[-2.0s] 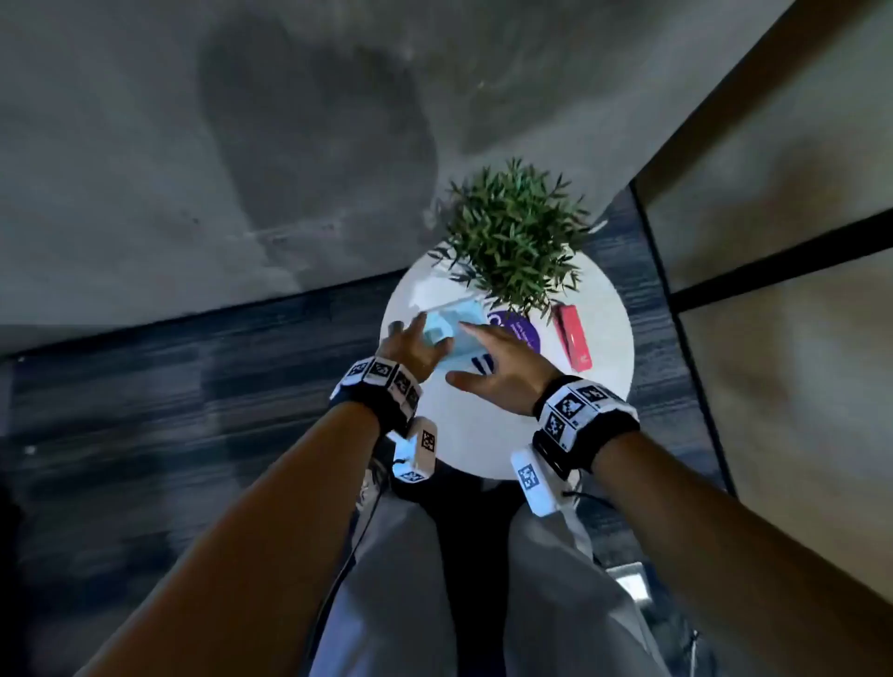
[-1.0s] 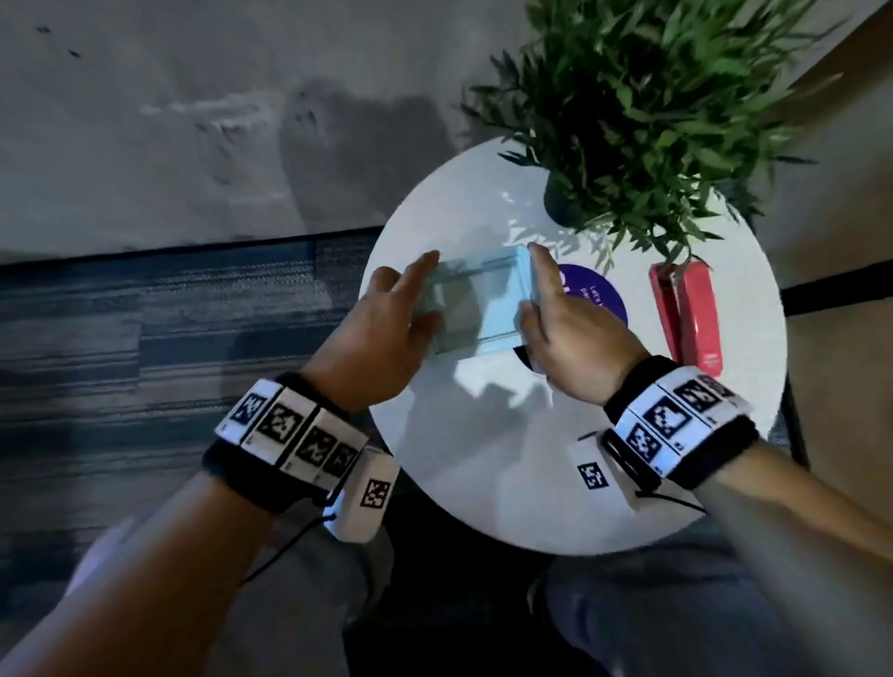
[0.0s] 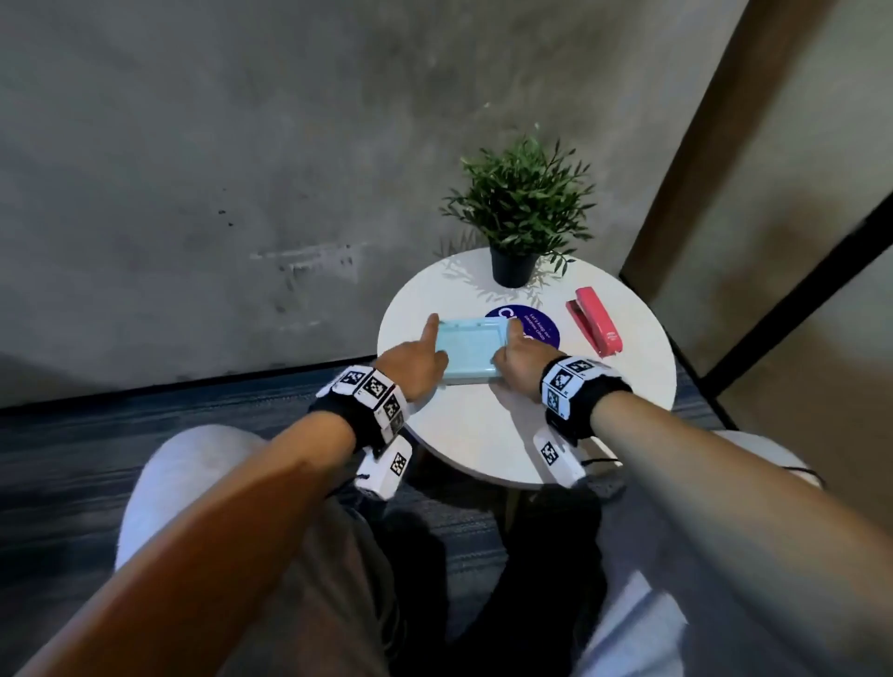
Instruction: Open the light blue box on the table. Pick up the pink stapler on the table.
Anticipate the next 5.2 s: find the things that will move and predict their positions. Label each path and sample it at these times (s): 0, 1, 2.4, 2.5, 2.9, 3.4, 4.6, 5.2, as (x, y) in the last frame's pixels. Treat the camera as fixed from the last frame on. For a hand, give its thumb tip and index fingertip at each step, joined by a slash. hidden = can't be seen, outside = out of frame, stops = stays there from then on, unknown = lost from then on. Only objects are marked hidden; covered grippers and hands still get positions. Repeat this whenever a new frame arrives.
light blue box lid: (472, 346) (472, 348) (471, 348) (471, 349) (472, 347) (473, 348) (472, 279) (469, 300)
clear plastic staple box: (470, 378) (480, 357) (487, 342) stops
left hand: (442, 352)/(430, 314) (468, 378)/(441, 325) (419, 349)/(435, 322) (425, 357)/(429, 322) (447, 350)/(428, 343) (442, 355)/(424, 341) (431, 297)/(430, 288) (451, 312)/(442, 311)
right hand: (499, 371)/(512, 357) (519, 358)/(509, 355) (499, 357)/(508, 349) (498, 363)/(507, 347) (500, 362)/(509, 353) (500, 367)/(516, 345) (507, 298)/(519, 292) (500, 355)/(509, 353)

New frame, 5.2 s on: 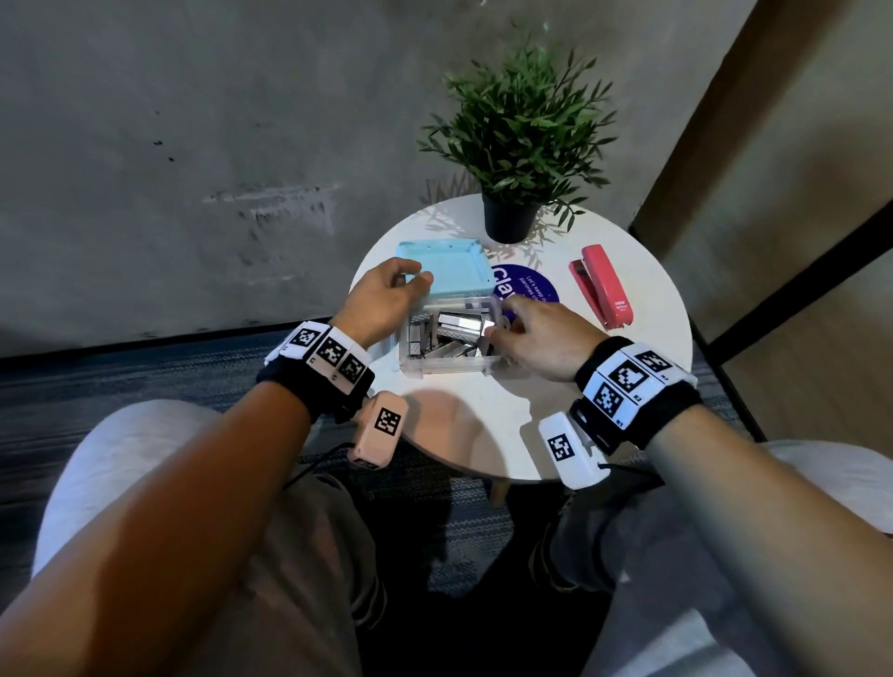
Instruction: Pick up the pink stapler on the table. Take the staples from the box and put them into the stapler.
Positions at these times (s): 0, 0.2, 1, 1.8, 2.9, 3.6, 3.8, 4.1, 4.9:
light blue box lid: (445, 267) (447, 267) (456, 282) stops
pink stapler: (601, 286) (601, 286) (601, 286) (592, 280) (535, 279) (532, 240) (520, 248) (529, 279) (545, 283)
left hand: (432, 273)/(423, 271) (436, 270)/(423, 270) (456, 334)/(433, 290) (456, 355)/(438, 288) (507, 233)/(524, 240) (432, 189)/(455, 184) (448, 196)/(473, 189) (478, 220)/(470, 170) (477, 237)/(480, 210)
right hand: (489, 329)/(500, 325) (487, 330)/(500, 326) (495, 322)/(498, 306) (585, 300)/(608, 287) (524, 257)/(529, 275) (600, 246)/(616, 228) (560, 256)/(558, 282) (506, 307)/(510, 296) (516, 290)/(529, 294)

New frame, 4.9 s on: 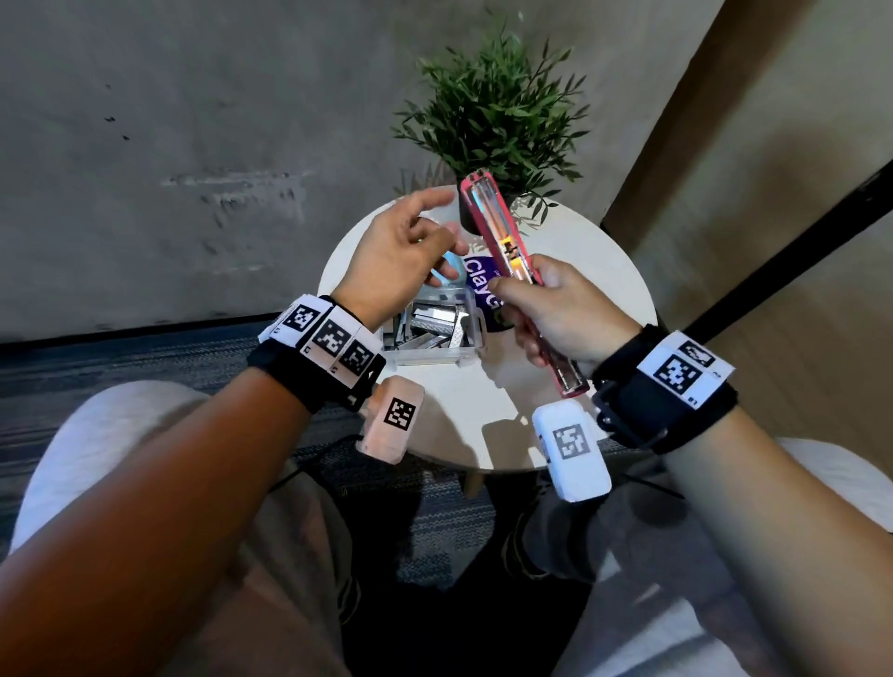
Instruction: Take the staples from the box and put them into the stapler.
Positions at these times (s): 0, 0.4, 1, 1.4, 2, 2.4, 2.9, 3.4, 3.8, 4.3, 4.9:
pink stapler: (518, 272) (543, 259) (540, 264) (536, 268) (522, 284) (505, 289) (494, 295) stops
strip of metal staples: hidden hidden (458, 300) (458, 296) (424, 258) (434, 224) (439, 245) stops
left hand: (450, 226)/(453, 199) (455, 326)/(448, 318) (455, 310)/(464, 291) (451, 290)/(462, 294) (410, 247)/(421, 240) (411, 223)/(421, 206) (424, 232)/(432, 227) (429, 231)/(430, 222) (423, 221)/(435, 209) (431, 224)/(441, 210) (428, 227)/(439, 215)
right hand: (489, 281)/(502, 284) (516, 270)/(536, 272) (513, 273)/(530, 277) (509, 278)/(528, 283) (499, 298)/(512, 303) (489, 313)/(498, 316) (481, 322)/(494, 320) stops

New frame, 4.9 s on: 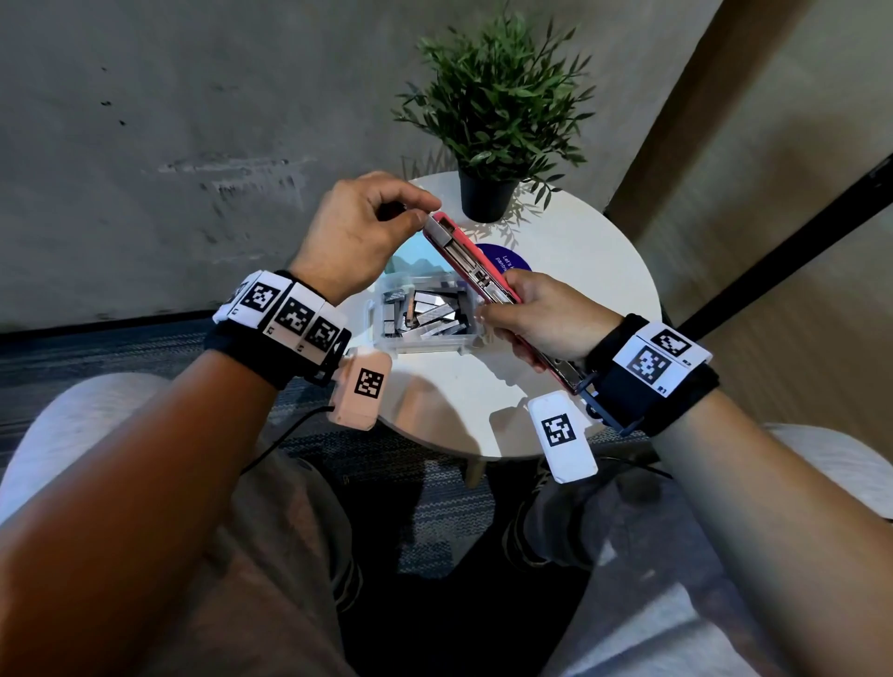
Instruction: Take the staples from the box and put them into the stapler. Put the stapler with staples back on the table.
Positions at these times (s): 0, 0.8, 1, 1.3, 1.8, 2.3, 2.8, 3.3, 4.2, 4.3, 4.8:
pink stapler: (491, 283) (490, 285) (492, 285) (493, 286) (502, 278) (503, 277) (501, 293) (515, 269) (510, 240) (507, 259) (528, 258)
strip of metal staples: (435, 230) (438, 231) (444, 231) (441, 225) (468, 236) hidden hidden hidden hidden hidden hidden
left hand: (428, 211)/(440, 198) (435, 217)/(441, 198) (446, 220)/(449, 189) (451, 230)/(448, 192) (460, 233)/(454, 228) (471, 250)/(468, 231) (457, 268)/(463, 242) (456, 263)/(445, 248) (481, 247)/(471, 230) (481, 253)/(474, 229) (498, 255)/(485, 228)
right hand: (479, 311)/(493, 312) (473, 313)/(483, 315) (472, 307)/(482, 308) (472, 307)/(482, 310) (482, 299)/(491, 298) (482, 295)/(494, 295) (491, 319)/(493, 318) (555, 264)/(572, 248) (526, 204)/(508, 225) (530, 199)/(491, 266) (531, 200)/(489, 258)

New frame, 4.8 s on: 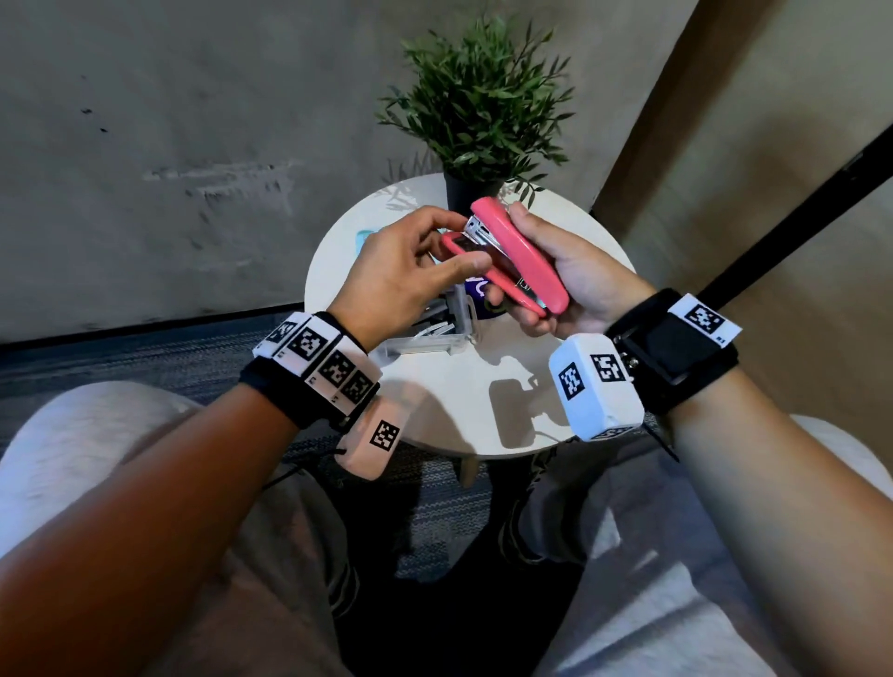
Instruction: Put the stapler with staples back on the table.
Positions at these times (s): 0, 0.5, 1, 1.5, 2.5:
pink stapler: (512, 257) (507, 269) (498, 256) (553, 246) (556, 255)
left hand: (482, 255)/(469, 228) (485, 274)/(477, 228) (480, 273)/(473, 241) (468, 300)/(470, 287) (470, 337)/(472, 330)
right hand: (512, 200)/(473, 258) (499, 219)/(470, 266) (478, 294)/(499, 270) (534, 272)/(559, 262) (568, 276)/(580, 269)

